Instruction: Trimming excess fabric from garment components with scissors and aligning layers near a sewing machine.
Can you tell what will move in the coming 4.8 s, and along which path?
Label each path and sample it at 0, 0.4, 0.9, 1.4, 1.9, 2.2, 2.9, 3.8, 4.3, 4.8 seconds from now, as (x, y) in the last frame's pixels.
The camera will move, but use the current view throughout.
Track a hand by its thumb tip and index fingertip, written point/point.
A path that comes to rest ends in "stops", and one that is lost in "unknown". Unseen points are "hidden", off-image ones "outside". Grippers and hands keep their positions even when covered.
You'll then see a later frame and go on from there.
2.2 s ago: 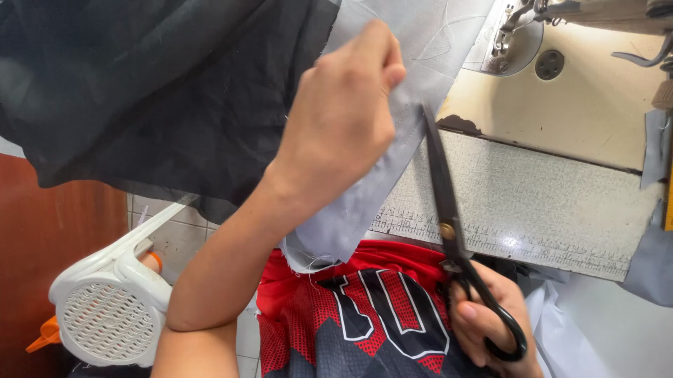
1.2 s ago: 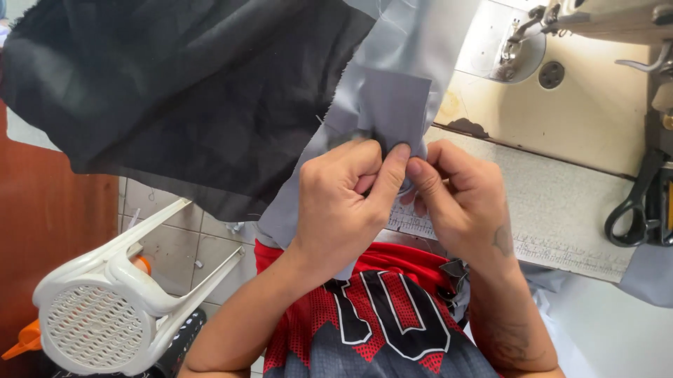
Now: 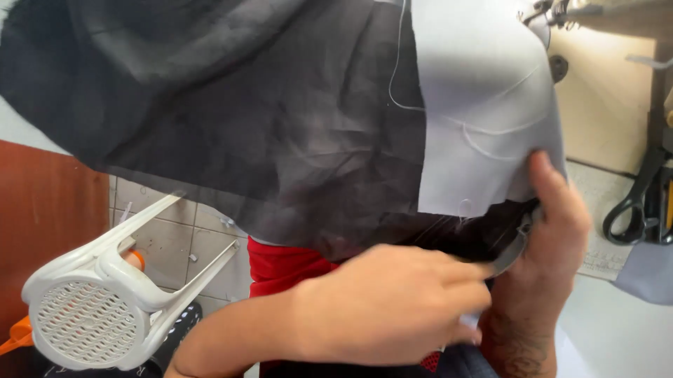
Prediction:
grey garment piece with black lining: (357, 126) (342, 126) (330, 112) (359, 128) (363, 125) (362, 126) (374, 116) (366, 122) (397, 148) (393, 144)
left hand: (478, 339)/(461, 314) (481, 182)/(537, 131) (456, 132)/(444, 111) (413, 167)/(416, 181) (444, 190)/(426, 203) (442, 176)/(438, 186) (374, 135)/(354, 183) (510, 127)/(495, 146) (456, 140)/(436, 151) (427, 258)/(424, 233)
right hand: (513, 194)/(521, 162) (490, 239)/(473, 176) (533, 173)/(504, 169) (574, 157)/(508, 176) (470, 189)/(477, 170) (466, 192)/(473, 172) (488, 184)/(500, 170) (514, 183)/(506, 174) (562, 178)/(551, 169) (563, 196)/(586, 170)

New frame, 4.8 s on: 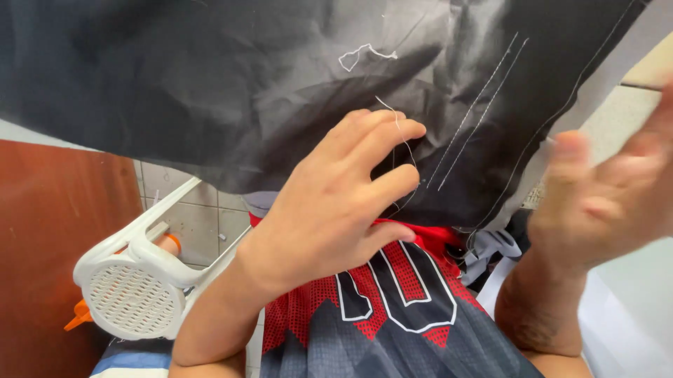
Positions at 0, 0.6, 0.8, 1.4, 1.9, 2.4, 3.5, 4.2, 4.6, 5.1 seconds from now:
grey garment piece with black lining: (357, 89) (350, 126) (353, 131) (351, 108) (358, 94) (257, 60) (242, 43) (259, 21) (282, 23) (286, 16)
left hand: (406, 218)/(393, 189) outside/(364, 360) (360, 316)/(347, 320) (400, 207)/(393, 211) (62, 197)/(76, 208) (342, 218)/(345, 166) (238, 125)/(212, 70) (361, 125)/(377, 134) (377, 130)/(395, 132) (418, 146)/(395, 146)
right hand: (565, 125)/(597, 86) (458, 161)/(475, 115) (456, 159)/(472, 115) (460, 135)/(474, 84) (537, 129)/(563, 104) (321, 259)/(303, 223) (411, 150)/(429, 123) (413, 156)/(446, 137) (441, 167)/(448, 170) (434, 176)/(447, 163)

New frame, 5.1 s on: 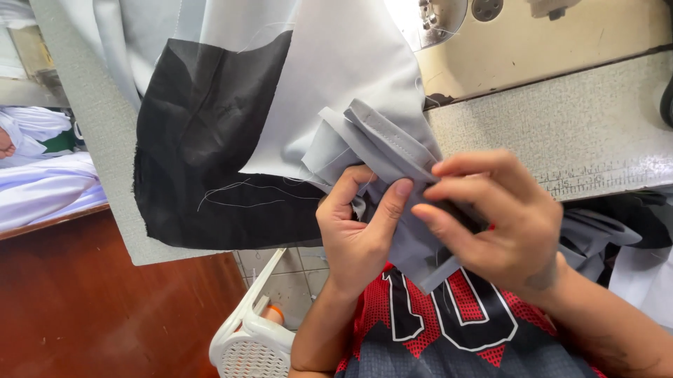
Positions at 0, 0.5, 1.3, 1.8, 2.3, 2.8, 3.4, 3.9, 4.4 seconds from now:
black tailor's scissors: (667, 103) (667, 103) (667, 103) (667, 103) (667, 103) (667, 103) (667, 103) (667, 103) outside
grey garment piece with black lining: (289, 131) (297, 125) (299, 122) (304, 121) (311, 122) (300, 143) (289, 156) (295, 167) (299, 171)
left hand: (405, 184)/(389, 188) (396, 187)/(400, 194) (417, 188)/(412, 180) (417, 175)/(408, 163) (411, 170)/(418, 172) (421, 179)/(409, 164) (377, 185)/(400, 175) (382, 177)/(391, 181) (378, 179)/(385, 184)
right hand: (423, 202)/(431, 189) (434, 173)/(446, 174) (430, 174)/(439, 180) (433, 160)/(441, 166) (435, 167)/(450, 169) (431, 162)/(428, 157) (411, 184)/(410, 171) (408, 178)/(410, 174) outside

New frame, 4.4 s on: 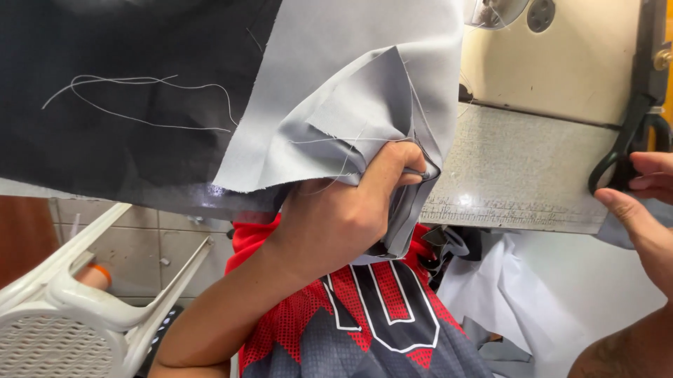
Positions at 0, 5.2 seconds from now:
black tailor's scissors: (637, 118) outside
grey garment piece with black lining: (273, 105) (270, 52)
left hand: (413, 158)/(413, 167) (425, 179)/(431, 163)
right hand: (605, 190)/(638, 156) (644, 240)/outside

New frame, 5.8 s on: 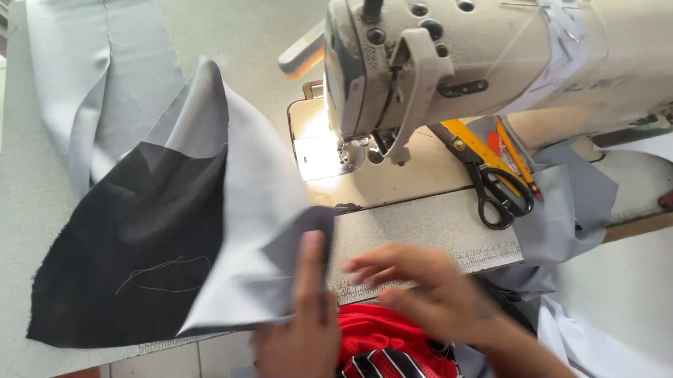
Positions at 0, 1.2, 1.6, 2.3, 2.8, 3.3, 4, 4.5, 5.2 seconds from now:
grey garment piece with black lining: (205, 220) (273, 282) (297, 256) (278, 232) (248, 244) (261, 239) (277, 236) (279, 238) (283, 238)
left hand: (316, 284)/(306, 247) (302, 209)/(297, 201) (311, 162)/(300, 182) (335, 254)/(329, 254) (320, 258)/(305, 245) (323, 255)/(314, 260) (333, 261)/(324, 235) (336, 273)/(321, 269) (328, 264)/(312, 237)
right hand: (388, 287)/(369, 255) (376, 245)/(369, 260) (404, 234)/(384, 244) (370, 230)/(353, 230) (334, 257)/(333, 228) (359, 229)/(350, 231) (371, 218)/(351, 212) (342, 271)/(332, 251) (345, 278)/(353, 268)

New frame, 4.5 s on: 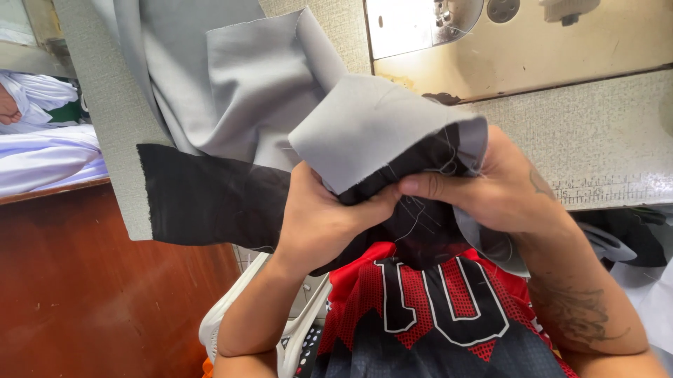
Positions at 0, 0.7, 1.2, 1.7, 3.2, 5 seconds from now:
grey garment piece with black lining: (321, 142) (327, 142) (325, 149) (345, 143) (346, 145) (329, 156)
left hand: (394, 191)/(374, 185) (385, 179)/(365, 141) (350, 119)/(366, 119) (417, 203)/(424, 156) (411, 186)/(405, 160) (377, 179)/(383, 150)
right hand: (402, 190)/(391, 163) (405, 197)/(419, 185) (422, 211)/(414, 167) (477, 90)/(433, 130) (462, 113)/(421, 120) outside

